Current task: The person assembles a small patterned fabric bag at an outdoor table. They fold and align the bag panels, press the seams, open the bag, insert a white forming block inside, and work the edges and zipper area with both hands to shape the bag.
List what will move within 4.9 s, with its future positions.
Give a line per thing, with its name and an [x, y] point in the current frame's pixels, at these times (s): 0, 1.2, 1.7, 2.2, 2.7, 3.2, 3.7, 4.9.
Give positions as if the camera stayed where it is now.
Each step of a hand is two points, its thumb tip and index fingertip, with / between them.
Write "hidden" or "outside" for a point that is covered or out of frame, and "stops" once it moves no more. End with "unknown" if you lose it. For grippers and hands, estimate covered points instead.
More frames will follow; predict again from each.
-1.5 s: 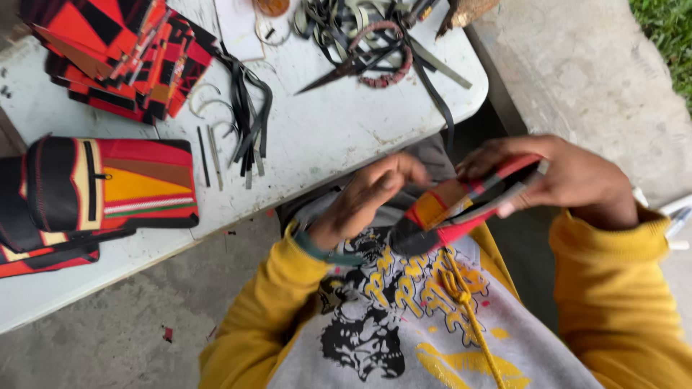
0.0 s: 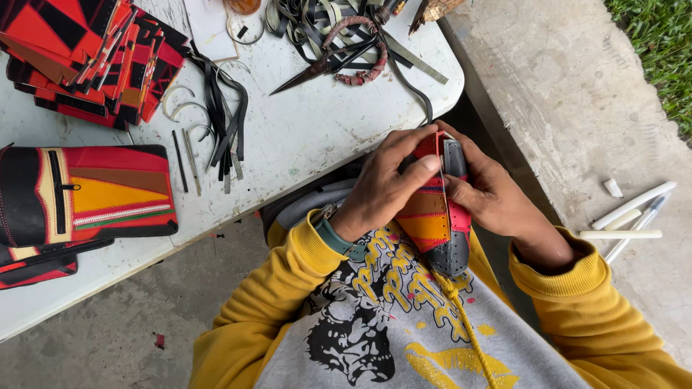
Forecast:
small red, orange and black patchwork bag with punched edges: [437, 203] [437, 210] [437, 208] [430, 200] [430, 207] [428, 208] [429, 209] [423, 201]
left hand: [433, 164]/[436, 124] [433, 174]/[434, 123] [437, 170]/[435, 122] [433, 137]/[441, 122] [428, 155]/[433, 132] [425, 157]/[432, 133] [427, 156]/[432, 133] outside
right hand: [446, 182]/[438, 129] [441, 182]/[442, 129] [442, 180]/[441, 128] [446, 173]/[442, 123] [449, 168]/[439, 129] [459, 168]/[442, 135] [451, 164]/[438, 137] [442, 154]/[434, 145]

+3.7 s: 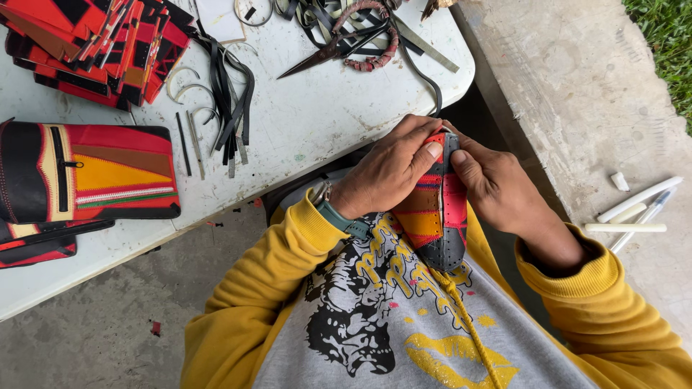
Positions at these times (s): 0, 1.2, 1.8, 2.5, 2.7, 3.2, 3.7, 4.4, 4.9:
small red, orange and black patchwork bag with punched edges: [435, 199] [429, 190] [434, 192] [437, 191] stops
left hand: [435, 145]/[440, 122] outside [426, 150]/[430, 117] [440, 184]/[426, 114] [436, 177]/[424, 113] [440, 203]/[422, 115] [436, 212]/[420, 119] [434, 192]/[419, 124] [438, 183]/[418, 121]
right hand: [459, 153]/[446, 127] [451, 142]/[442, 134] [465, 147]/[447, 129] [448, 197]/[458, 126] [449, 192]/[454, 128] [456, 199]/[461, 126] [456, 199]/[458, 131] stops

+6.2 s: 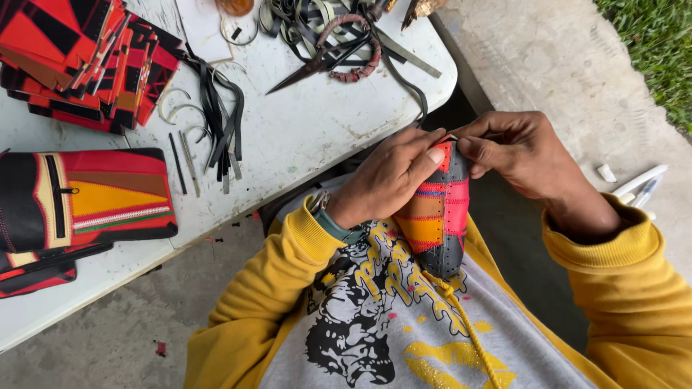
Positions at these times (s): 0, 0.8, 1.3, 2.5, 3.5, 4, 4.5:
small red, orange and black patchwork bag with punched edges: [437, 207] [443, 211] [439, 204] [435, 192] [442, 185] [436, 176] [435, 186]
left hand: [439, 155]/[443, 135] [446, 178]/[443, 152] [425, 178]/[426, 170] [411, 211]/[413, 201] [429, 229]/[423, 223] [432, 226]/[409, 219] [440, 144]/[413, 116]
right hand: [468, 144]/[459, 143] [482, 151]/[468, 148] [466, 171]/[467, 184] [446, 188]/[439, 156] [453, 199]/[442, 179] [441, 220]/[433, 163] [453, 220]/[442, 173]

